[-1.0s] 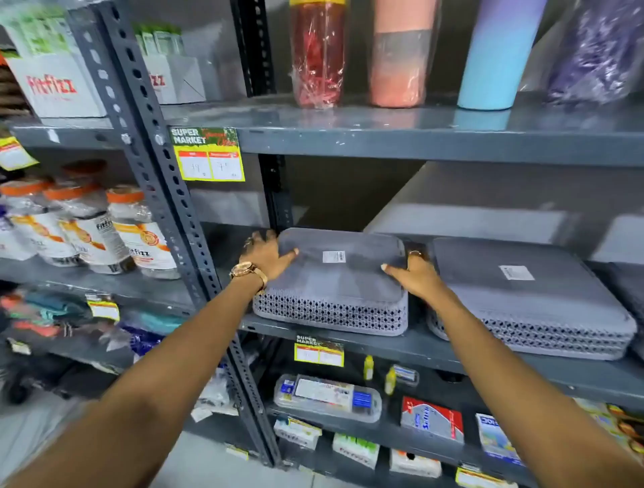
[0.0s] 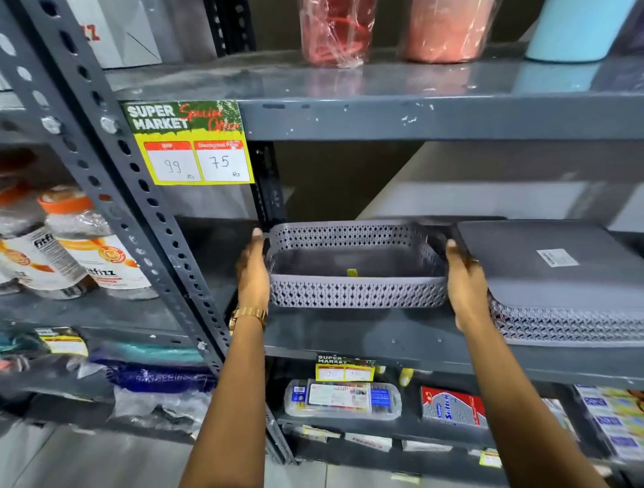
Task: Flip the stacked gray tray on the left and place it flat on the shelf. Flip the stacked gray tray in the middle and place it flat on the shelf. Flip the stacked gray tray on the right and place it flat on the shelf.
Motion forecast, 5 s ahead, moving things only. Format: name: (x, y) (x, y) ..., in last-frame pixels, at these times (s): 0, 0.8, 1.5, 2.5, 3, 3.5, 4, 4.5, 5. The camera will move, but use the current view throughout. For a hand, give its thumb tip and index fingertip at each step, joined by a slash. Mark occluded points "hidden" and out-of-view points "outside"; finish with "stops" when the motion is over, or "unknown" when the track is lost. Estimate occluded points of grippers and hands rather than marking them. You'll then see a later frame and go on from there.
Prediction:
gray perforated tray stack: (354, 265) (311, 276) stops
gray perforated tray stack: (558, 280) (558, 280) (592, 237) (558, 285) stops
left hand: (258, 225)/(260, 240) (499, 249)/(478, 247) (526, 180)/(476, 188) (497, 304)/(472, 296) outside outside outside outside outside
right hand: (453, 240)/(447, 251) (600, 240)/(590, 252) outside outside outside outside outside outside outside

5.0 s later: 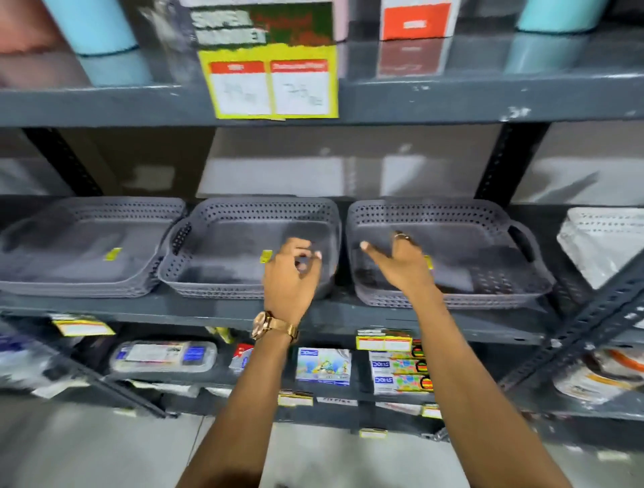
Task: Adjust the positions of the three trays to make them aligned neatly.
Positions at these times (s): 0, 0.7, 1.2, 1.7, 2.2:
gray perforated tray stack: (89, 247) (130, 238) (136, 229) (109, 260) (107, 259)
gray perforated tray stack: (254, 248) (257, 241) (257, 230) (245, 259) (247, 257)
gray perforated tray stack: (448, 253) (406, 249) (407, 241) (406, 269) (411, 268)
left hand: (318, 254)/(309, 246) (172, 249)/(172, 247) (175, 242)/(183, 240) (155, 273)/(158, 268) (159, 270)/(160, 266)
right hand: (363, 242)/(387, 254) (333, 256)/(347, 262) (333, 244)/(345, 242) (334, 276)/(343, 278) (334, 274)/(343, 275)

